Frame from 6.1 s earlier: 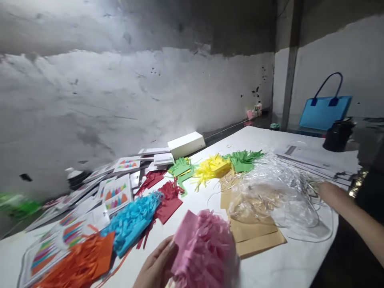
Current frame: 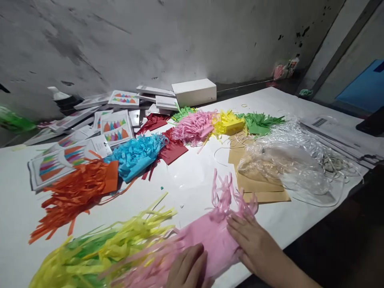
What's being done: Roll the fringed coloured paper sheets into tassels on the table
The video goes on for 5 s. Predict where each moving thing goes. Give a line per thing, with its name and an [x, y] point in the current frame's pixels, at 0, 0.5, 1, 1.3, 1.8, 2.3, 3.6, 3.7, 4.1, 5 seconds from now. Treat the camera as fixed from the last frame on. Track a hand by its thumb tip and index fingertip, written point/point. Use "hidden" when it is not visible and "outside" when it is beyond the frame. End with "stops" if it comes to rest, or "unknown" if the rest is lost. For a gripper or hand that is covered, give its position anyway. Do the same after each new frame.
right hand: [232, 248]/[225, 231] [223, 250]/[219, 255] [217, 221]/[216, 230] [215, 215]/[213, 220] [216, 214]/[214, 221] [219, 214]/[217, 223] [218, 212]/[217, 224] [219, 214]/[218, 226] [216, 223]/[213, 229] [219, 233]/[219, 237]

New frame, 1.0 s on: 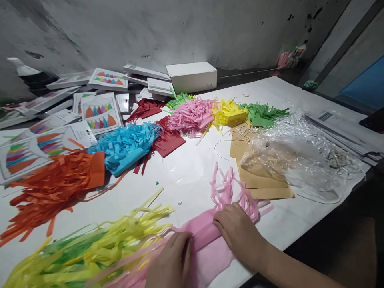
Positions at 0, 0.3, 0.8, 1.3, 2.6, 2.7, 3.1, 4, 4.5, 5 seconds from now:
left hand: [186, 240]/[192, 244] [187, 232]/[188, 245] [186, 230]/[187, 225] [183, 228]/[191, 222] [182, 231]/[197, 217] [183, 230]/[197, 218] [192, 231]/[201, 227] [199, 243]/[204, 239] [191, 238]/[200, 234] [190, 229]/[192, 236]
right hand: [218, 219]/[217, 228] [215, 211]/[213, 217] [216, 210]/[215, 218] [220, 211]/[218, 220] [220, 210]/[219, 221] [221, 212]/[220, 224] [217, 221]/[214, 227] [221, 232]/[220, 235] [217, 227]/[212, 231] [220, 215]/[220, 220]

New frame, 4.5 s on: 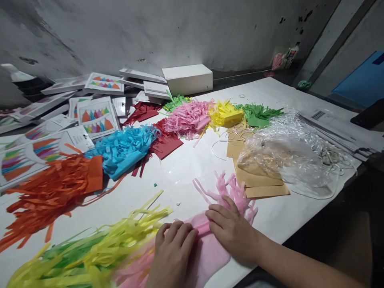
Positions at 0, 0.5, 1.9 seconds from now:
left hand: [190, 238]/[199, 233] [189, 229]/[190, 236] [195, 241]/[199, 240]
right hand: [215, 226]/[211, 230] [218, 214]/[218, 219] [219, 223]/[217, 229]

